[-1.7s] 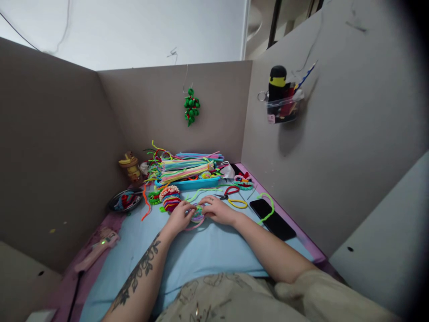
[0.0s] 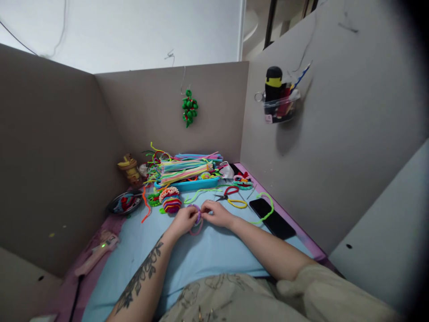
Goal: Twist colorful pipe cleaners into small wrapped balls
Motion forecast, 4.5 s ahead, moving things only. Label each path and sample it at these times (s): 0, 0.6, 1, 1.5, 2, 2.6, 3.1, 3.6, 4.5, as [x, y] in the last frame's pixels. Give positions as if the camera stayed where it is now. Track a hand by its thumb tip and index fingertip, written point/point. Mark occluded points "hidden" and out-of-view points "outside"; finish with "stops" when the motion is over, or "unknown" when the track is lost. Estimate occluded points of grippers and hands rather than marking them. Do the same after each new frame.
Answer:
green and purple pipe cleaner ball: [198, 217] [205, 213] [202, 216] [196, 211] [198, 208] [199, 205] [198, 210] [196, 211] [203, 215]
left hand: [199, 213]/[198, 220] [202, 213]/[202, 218] [205, 222]/[200, 222] [193, 214]/[195, 208] [196, 211]/[193, 205] [196, 205]/[193, 203] [196, 208]/[192, 207] [197, 209]/[191, 203] [202, 215]/[200, 217]
right hand: [203, 215]/[202, 215] [211, 200]/[212, 202] [218, 192]/[220, 194] [204, 208]/[202, 207] [206, 200]/[206, 205] [202, 205]/[201, 207] [202, 211]/[198, 211] [202, 212]/[198, 213] [205, 208]/[203, 205]

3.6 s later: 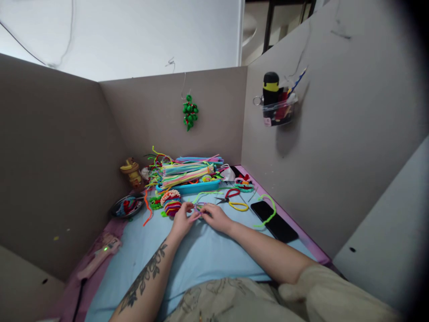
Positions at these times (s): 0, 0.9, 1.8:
left hand: [198, 212]/[193, 206] [203, 217]/[201, 220] [200, 210]/[197, 209]
right hand: [203, 214]/[199, 215] [206, 211]/[204, 208] [213, 199]/[216, 200]

